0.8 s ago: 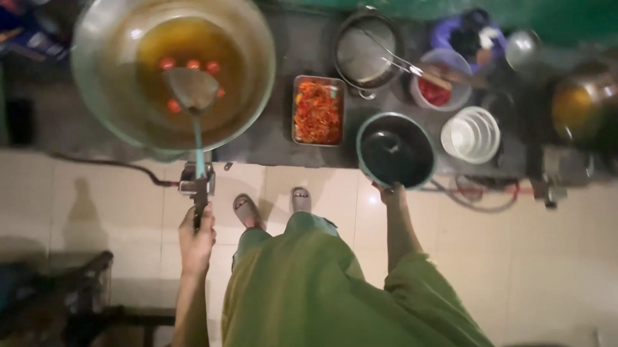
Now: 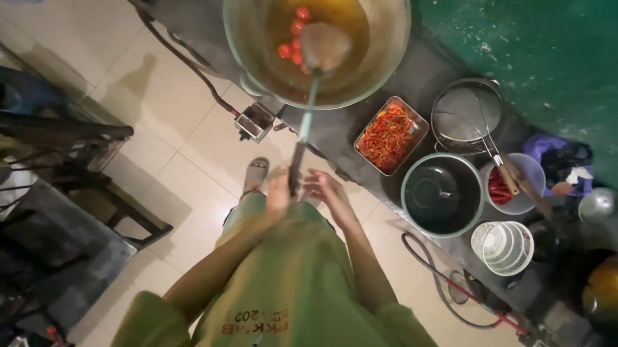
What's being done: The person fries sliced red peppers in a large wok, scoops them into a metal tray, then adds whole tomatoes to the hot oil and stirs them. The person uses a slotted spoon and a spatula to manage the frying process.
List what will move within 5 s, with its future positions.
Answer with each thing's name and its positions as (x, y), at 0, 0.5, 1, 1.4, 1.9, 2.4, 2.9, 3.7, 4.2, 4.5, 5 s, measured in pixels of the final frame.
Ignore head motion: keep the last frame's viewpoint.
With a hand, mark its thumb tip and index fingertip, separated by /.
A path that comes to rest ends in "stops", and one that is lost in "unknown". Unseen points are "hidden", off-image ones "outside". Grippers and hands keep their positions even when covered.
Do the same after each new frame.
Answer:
long metal spatula with dark handle: (308, 114) (337, 81) (286, 96) (287, 87) (297, 62) (309, 44) (300, 50) (312, 61) (304, 75) (325, 50) (310, 54)
bunch of small red tomatoes: (297, 41) (287, 31) (278, 19) (292, 27) (302, 17) (311, 14) (298, 16) (295, 8) (295, 11) (284, 7) (284, 7)
left hand: (284, 162)/(296, 170) (240, 159)/(242, 158) (159, 184)/(157, 186) (165, 148)/(167, 154) (153, 150)/(155, 158) (154, 152)/(156, 158) (157, 156)/(160, 162) (162, 156)/(169, 161) (155, 148)/(163, 153) (157, 160)/(165, 164) (161, 159)/(166, 163)
right hand: (321, 175)/(310, 171) (331, 139)/(335, 135) (289, 146)/(303, 131) (288, 134)/(298, 134) (297, 100)/(309, 98) (304, 85)/(318, 76) (298, 92)/(309, 94) (287, 116)/(287, 123) (279, 124)/(278, 132) (284, 106)/(284, 122) (282, 119)/(275, 127)

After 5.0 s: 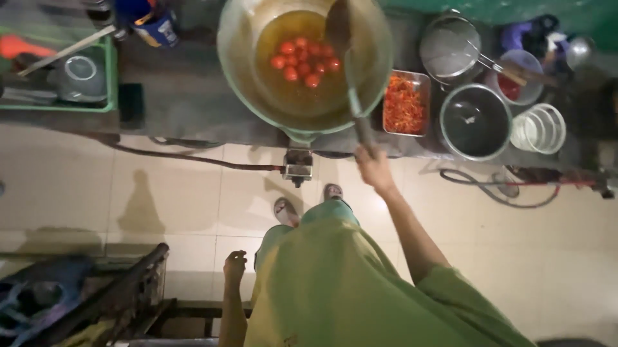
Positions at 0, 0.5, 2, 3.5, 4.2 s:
long metal spatula with dark handle: (351, 85) (336, 112) (402, 72) (490, 136) (478, 143)
left hand: (242, 249)/(245, 250) (242, 252)/(245, 251) (245, 255)/(244, 260) (284, 207)/(279, 211) (295, 210)/(290, 216)
right hand: (358, 148)/(357, 157) (345, 159)/(349, 173) (374, 153)/(377, 162) (463, 179)/(454, 188) (470, 171)/(468, 178)

